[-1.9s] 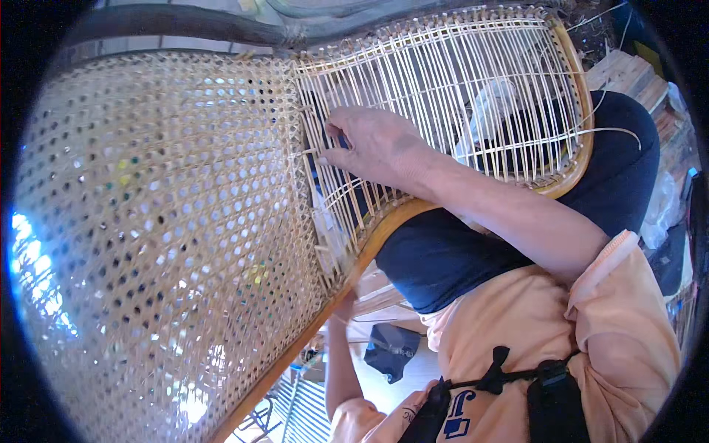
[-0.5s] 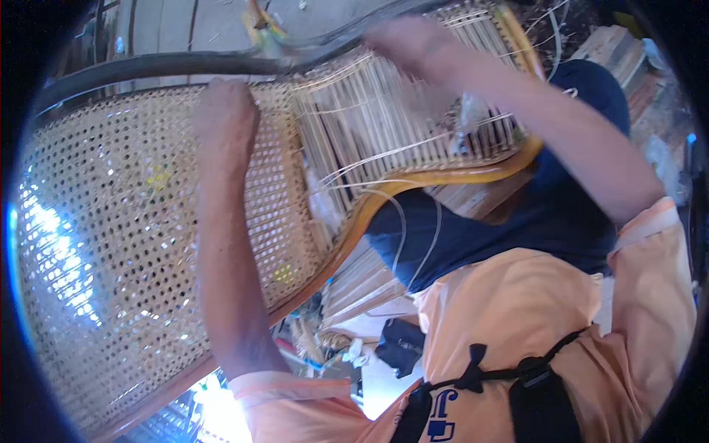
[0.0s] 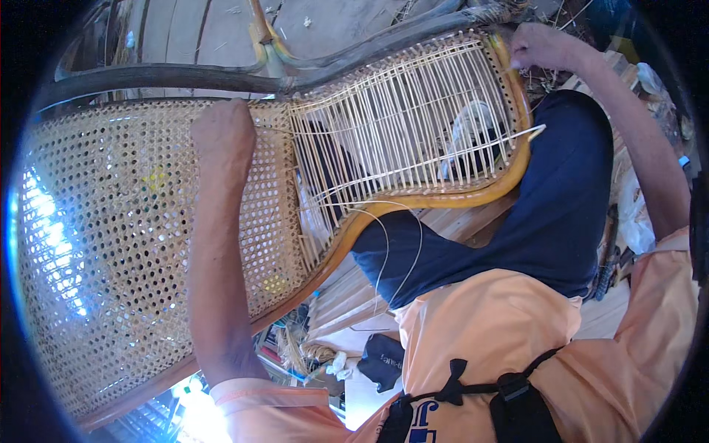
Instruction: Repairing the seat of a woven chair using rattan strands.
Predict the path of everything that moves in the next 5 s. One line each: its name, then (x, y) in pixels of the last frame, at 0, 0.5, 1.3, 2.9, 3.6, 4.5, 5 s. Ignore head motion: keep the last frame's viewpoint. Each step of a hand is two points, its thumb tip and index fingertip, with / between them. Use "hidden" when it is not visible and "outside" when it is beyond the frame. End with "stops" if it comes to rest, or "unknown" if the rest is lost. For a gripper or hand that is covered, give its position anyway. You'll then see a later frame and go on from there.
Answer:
long thin rattan strand: (410, 64) (379, 75) (392, 75) (383, 75) (396, 73) (403, 68) (441, 58)
short white-tipped stick: hidden hidden hidden (649, 79) (314, 104) (316, 103) (345, 64)
left hand: (233, 116)/(231, 121) (265, 114)/(264, 116) (277, 122)/(274, 119) (277, 126)/(279, 123) (280, 112)/(269, 101) (275, 113)/(269, 106) (287, 109)/(277, 94)
right hand: (515, 61)/(520, 52) (537, 28)/(537, 23) (444, 136)/(436, 121) (655, 87)/(656, 94) (336, 104)/(340, 101) (338, 107)/(342, 103) (369, 81)/(368, 84)

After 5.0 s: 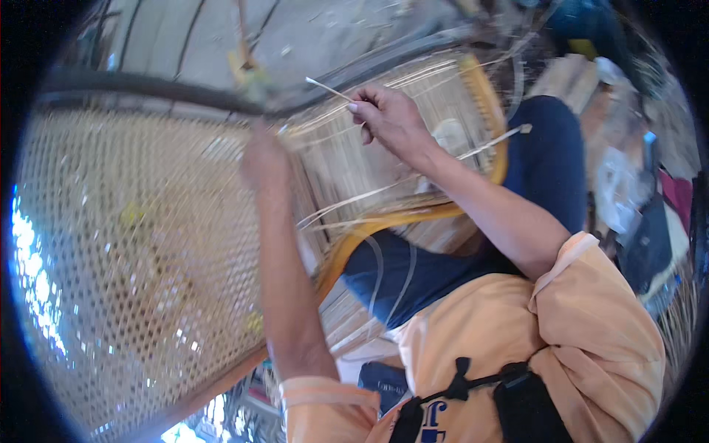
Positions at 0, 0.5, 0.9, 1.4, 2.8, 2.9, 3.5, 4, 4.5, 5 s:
long thin rattan strand: (415, 81) (366, 99) (401, 83) (355, 107) (342, 111) (344, 109) (348, 106) stops
short white-tipped stick: (329, 90) (603, 88) hidden hidden hidden hidden hidden hidden hidden hidden
left hand: (269, 138)/(258, 123) (256, 167)/(240, 152) (275, 170)/(245, 147) (272, 179)/(245, 158) (285, 245)/(253, 227) stops
right hand: (352, 104)/(350, 108) (613, 102)/(616, 94) (324, 111)/(325, 101) (270, 156)/(268, 146) (278, 151)/(276, 145) (277, 151)/(275, 145) (277, 155)/(281, 160) (281, 156)/(284, 162) (273, 145)/(279, 150) (280, 152)/(288, 157)

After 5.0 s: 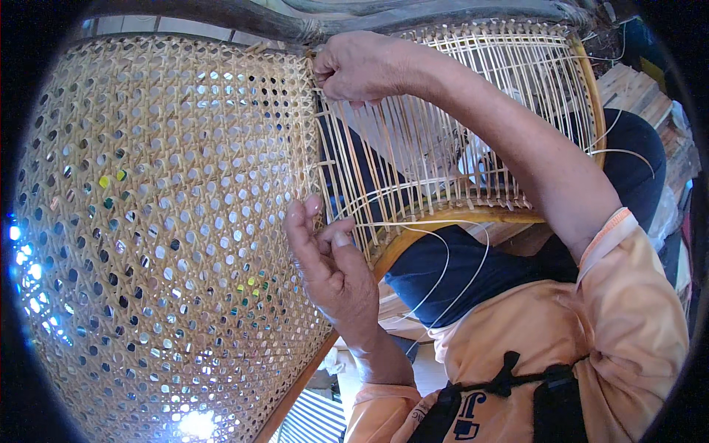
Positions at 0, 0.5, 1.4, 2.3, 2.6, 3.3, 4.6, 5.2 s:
long thin rattan strand: (460, 47) (470, 47) (448, 53) (447, 52) (446, 52) (442, 37) (434, 42) (429, 42)
left hand: (336, 238)/(291, 204) (336, 238)/(292, 202) (333, 234)/(294, 202) (331, 233)/(296, 201) (330, 232)/(294, 202) (291, 93)/(284, 99) (280, 79)/(267, 78) (286, 73)/(272, 70)
right hand: (332, 87)/(342, 96) (335, 84)/(339, 87) (312, 87)/(313, 80) (320, 99)/(314, 85) (314, 99)/(309, 85) (551, 33)/(549, 25) (578, 61)/(584, 56) (579, 57)/(583, 48)

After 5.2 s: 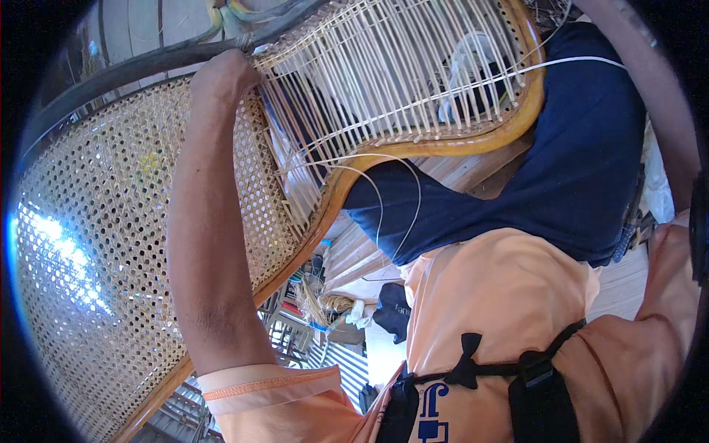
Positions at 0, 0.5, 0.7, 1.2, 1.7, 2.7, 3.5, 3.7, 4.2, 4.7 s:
long thin rattan strand: (349, 16) (377, 11) stops
thin metal awl: hidden hidden hidden hidden hidden (299, 63) (279, 51) (273, 49) (280, 70) (282, 70)
left hand: (243, 75)/(238, 73) (232, 88)/(224, 79) (239, 80)/(230, 71) (311, 114)/(301, 109) (312, 119)/(300, 114) (299, 128)/(277, 118) (286, 173)/(278, 157) (288, 156)/(280, 143) (244, 97)/(231, 77) (275, 105)/(255, 91)

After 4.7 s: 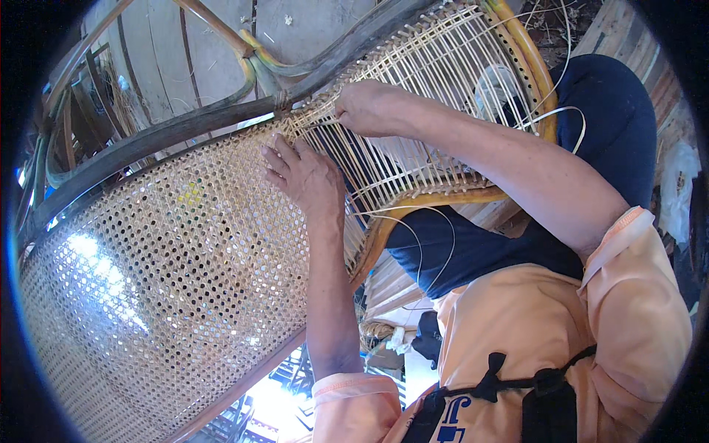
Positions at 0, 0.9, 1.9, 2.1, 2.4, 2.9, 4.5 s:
thin metal awl: (321, 122) (316, 127) (366, 22) outside outside outside outside
left hand: (318, 154)/(297, 141) (317, 150)/(298, 137) (360, 143)/(350, 129) (359, 137)/(344, 124) (375, 129)/(345, 116) (374, 133)/(342, 118) (318, 136)/(358, 103)
right hand: (348, 117)/(348, 118) (340, 124)/(342, 126) (416, 33)/(435, 22) (498, 8)/(511, 3) (504, 13)/(514, 7) (504, 15)/outside (503, 12)/outside

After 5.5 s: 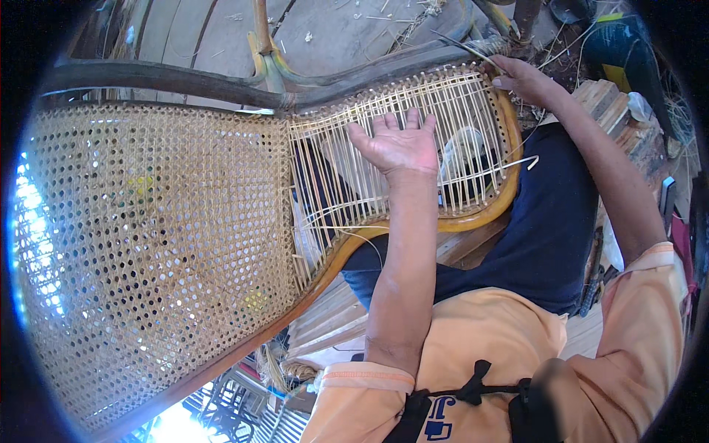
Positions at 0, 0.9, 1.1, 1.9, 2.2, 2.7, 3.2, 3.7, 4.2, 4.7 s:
thin metal awl: (468, 49) (428, 92) (417, 104) (404, 96) (401, 96) (391, 128) (360, 142) (366, 115) (360, 125) (338, 130)
right hand: (495, 81)/(485, 64) (485, 128)/(486, 121) (473, 124)/(467, 108) (435, 86)/(434, 85) (428, 80)/(430, 78) (425, 119)/(430, 115) (385, 110)/(393, 112) (394, 113)/(398, 108) (388, 125)/(394, 131) (353, 143)/(367, 156)

